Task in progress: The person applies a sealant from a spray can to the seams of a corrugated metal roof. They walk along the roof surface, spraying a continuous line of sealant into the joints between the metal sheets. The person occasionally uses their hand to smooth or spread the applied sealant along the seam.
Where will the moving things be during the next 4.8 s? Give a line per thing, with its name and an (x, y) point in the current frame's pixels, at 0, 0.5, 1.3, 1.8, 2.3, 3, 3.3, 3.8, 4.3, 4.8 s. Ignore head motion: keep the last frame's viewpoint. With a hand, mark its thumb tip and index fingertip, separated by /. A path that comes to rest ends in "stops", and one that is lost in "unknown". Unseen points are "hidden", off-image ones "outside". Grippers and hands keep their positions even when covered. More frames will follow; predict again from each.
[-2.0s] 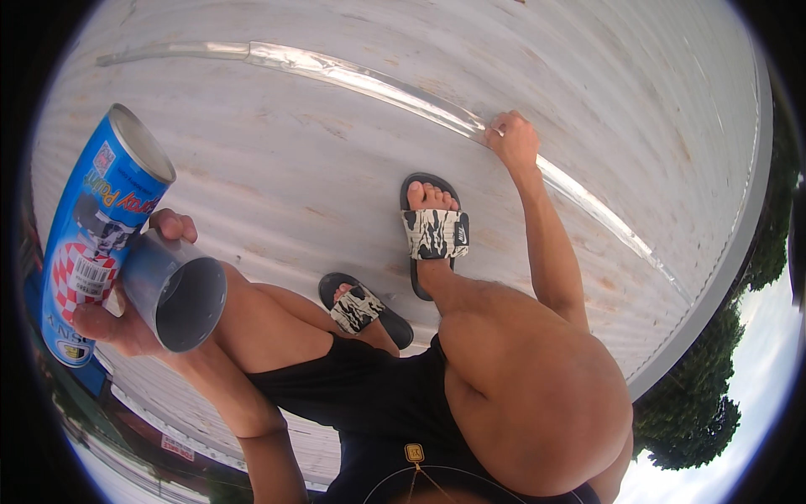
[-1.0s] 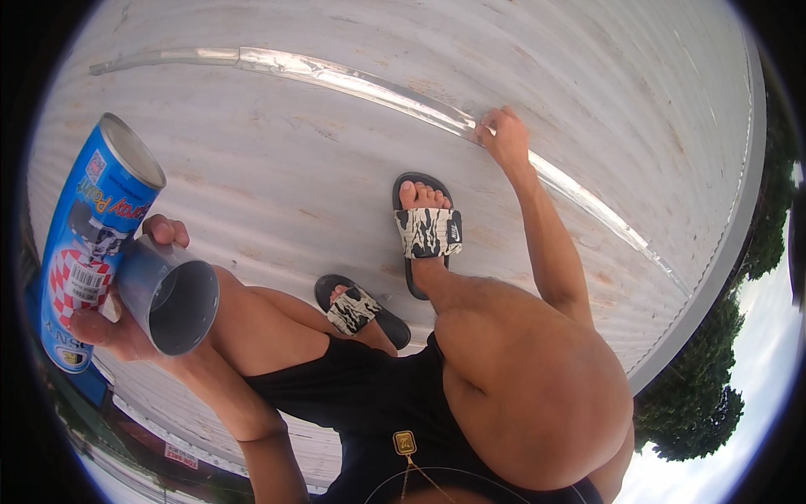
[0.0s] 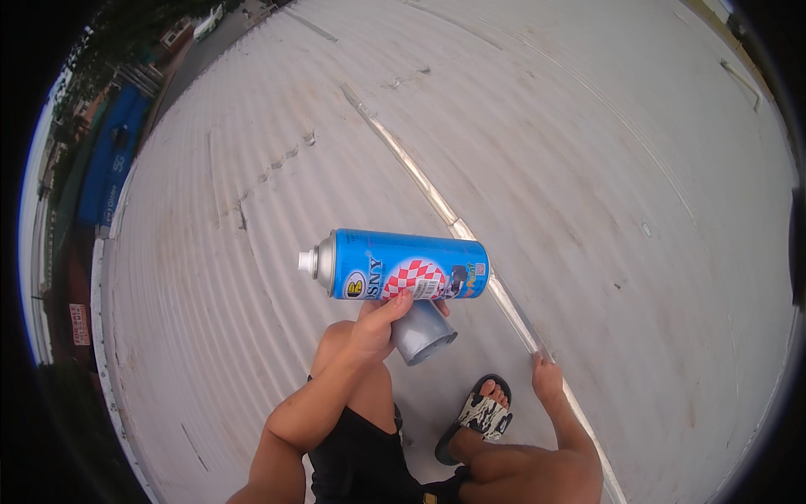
gray spray can cap: (422, 331) (418, 334) (418, 331) (414, 335) (408, 328) (404, 326) (418, 330) (422, 323) (412, 330) (424, 324)
left hand: (412, 293)/(437, 277) (409, 295)/(431, 282) (409, 293)/(429, 278) (404, 293)/(429, 277) (370, 283)/(404, 250) (370, 277)/(404, 248) (379, 283)/(420, 263) (410, 280)/(432, 269) (402, 290)/(421, 276) (421, 278)/(427, 258)
right hand: (539, 369)/(540, 356) (539, 373)/(537, 347) (541, 366)/(541, 344) (542, 371)/(544, 345) stops

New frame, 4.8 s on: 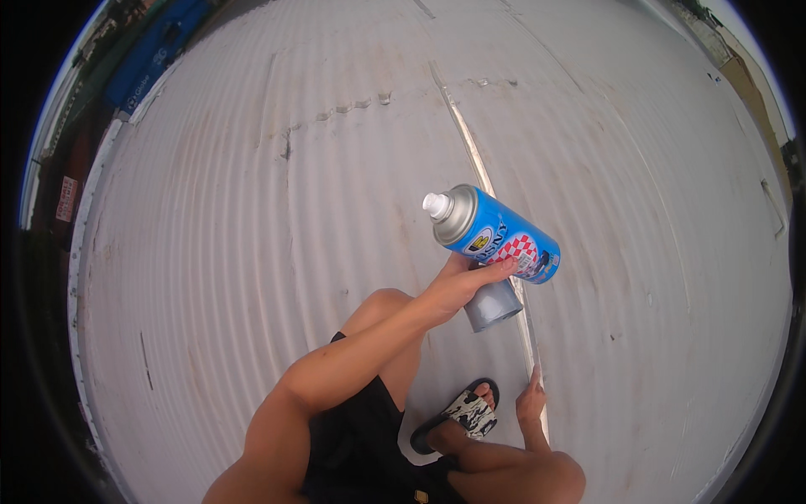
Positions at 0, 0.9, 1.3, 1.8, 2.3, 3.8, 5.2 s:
left hand: (512, 260)/(510, 246) (519, 260)/(510, 236) (507, 251)/(501, 228) (511, 254)/(502, 229) (523, 259)/(512, 234) unknown

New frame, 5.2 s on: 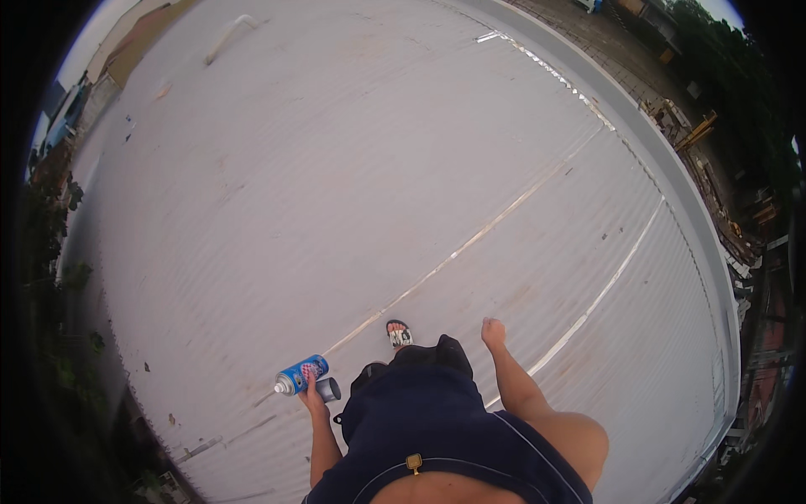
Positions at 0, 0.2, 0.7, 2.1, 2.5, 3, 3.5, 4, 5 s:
blue spray paint can: (302, 374) (275, 359) (240, 312) (185, 168) (180, 129) (191, 110) (190, 94) (182, 100) (178, 80)
gray spray can cap: (327, 391) (301, 368) (259, 320) (197, 171) (187, 136) (195, 117) (196, 97) (190, 98) (185, 77)
left hand: (310, 374)/(302, 370) (280, 356)/(274, 356) (241, 304)/(240, 313) (187, 157)/(188, 169) (182, 123)/(182, 132) (192, 105)/(193, 113) (192, 89)/(191, 98) (185, 94)/(183, 103) (181, 75)/(179, 83)
right hand: (483, 319)/(485, 324) (451, 279)/(456, 284) (417, 245)/(423, 256) (306, 102)/(310, 114) (291, 115)/(296, 120) (284, 118)/(287, 125) (289, 56)/(290, 61) (274, 55)/(276, 60) (251, 35)/(252, 38)

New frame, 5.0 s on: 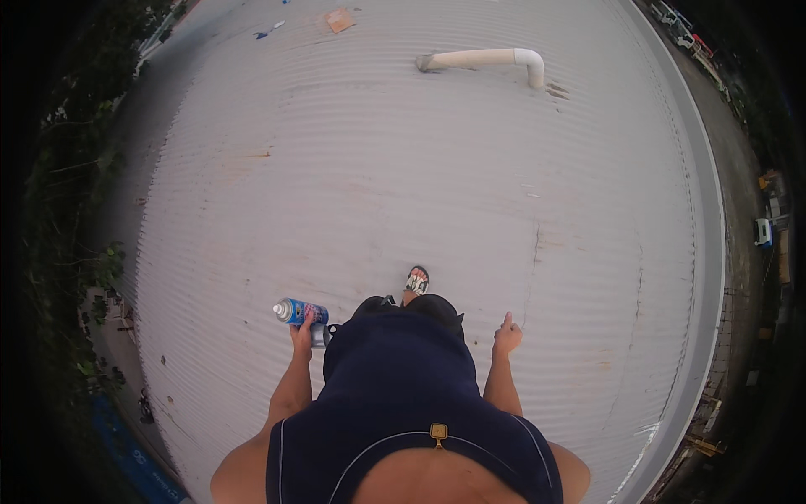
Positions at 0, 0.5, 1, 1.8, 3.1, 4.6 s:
blue spray paint can: (302, 312) (340, 248) (345, 175) (343, 116) (353, 32) outside
gray spray can cap: (320, 335) (358, 271) (361, 194) (365, 125) (362, 36) outside
left hand: (312, 313)/(303, 309) (351, 251)/(339, 255) (357, 175)/(344, 185) (352, 108)/(342, 122) (360, 27)/(352, 36) outside
right hand: (505, 318)/(500, 328) (528, 251)/(528, 255) (538, 164)/(538, 172) (507, 84)/(508, 84) (478, 41)/(480, 47) outside

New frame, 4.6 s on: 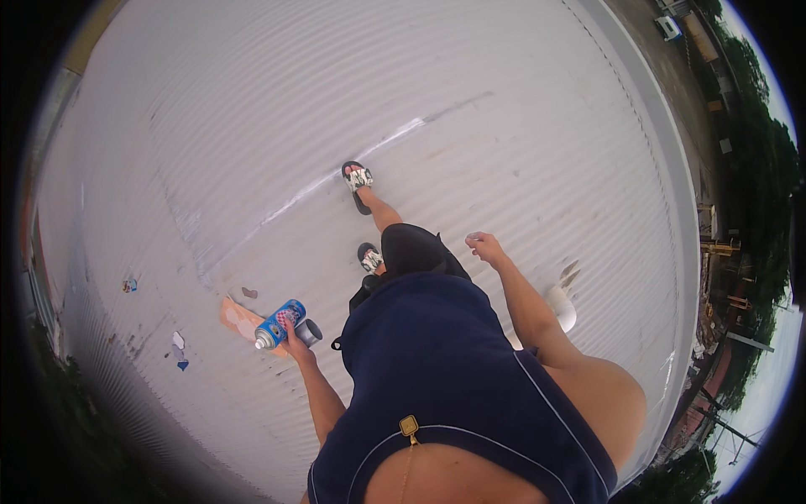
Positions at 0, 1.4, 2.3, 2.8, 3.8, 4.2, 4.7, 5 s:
blue spray paint can: (281, 324) (302, 14) outside outside hidden outside outside outside
gray spray can cap: (307, 333) (293, 32) (305, 38) (304, 123) (357, 93) (311, 35) (452, 16) (409, 3)
left hand: (287, 320)/(279, 318) (301, 19)/(302, 12) (330, 20)/(318, 26) (302, 90)/(296, 116) (324, 96)/(339, 113) (276, 38)/(285, 59) (435, 26)/(444, 34) (399, 12)/(405, 22)
right hand: (466, 239)/(466, 236) (395, 77)/(404, 83) outside outside unknown

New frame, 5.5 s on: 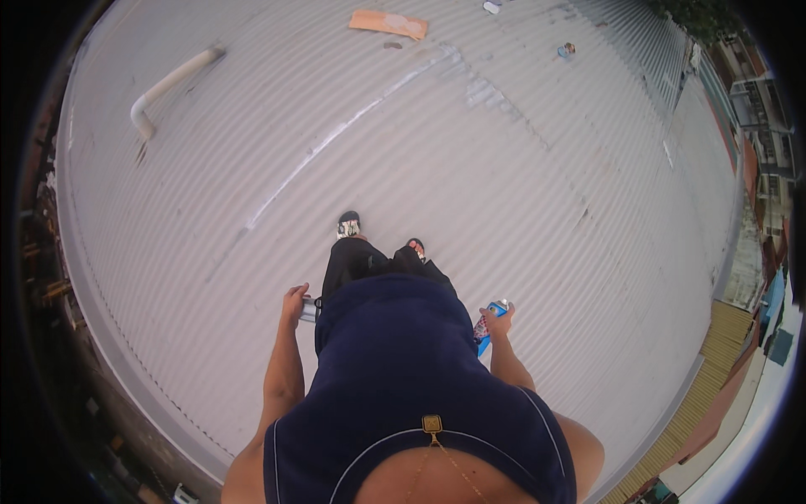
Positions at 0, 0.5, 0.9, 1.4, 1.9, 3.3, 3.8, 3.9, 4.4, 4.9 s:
blue spray paint can: (490, 325) (506, 248) (472, 350) (491, 287) (485, 267) (460, 293) (471, 291) (473, 290) (478, 277) (473, 277)
gray spray can cap: (309, 309) (310, 304) (307, 302) (318, 293) hidden (325, 162) (323, 180) stops
left hand: (307, 283)/(306, 286) (315, 286)/(312, 285) (314, 288)/(313, 290) (322, 271)/(319, 272) (304, 259)/(303, 260) (333, 146)/(334, 150) (327, 159)/(328, 167) (326, 159)/(327, 168) (312, 161)/(323, 167) (313, 161)/(321, 166)
right hand: (483, 310)/(511, 302) (498, 243)/(533, 233) (469, 335)/(492, 329) (487, 276)/(513, 267) (481, 261)/(506, 261) (460, 286)/(482, 301) (470, 283)/(493, 296) (472, 283)/(495, 295) (477, 269)/(501, 281) (471, 270)/(497, 282)

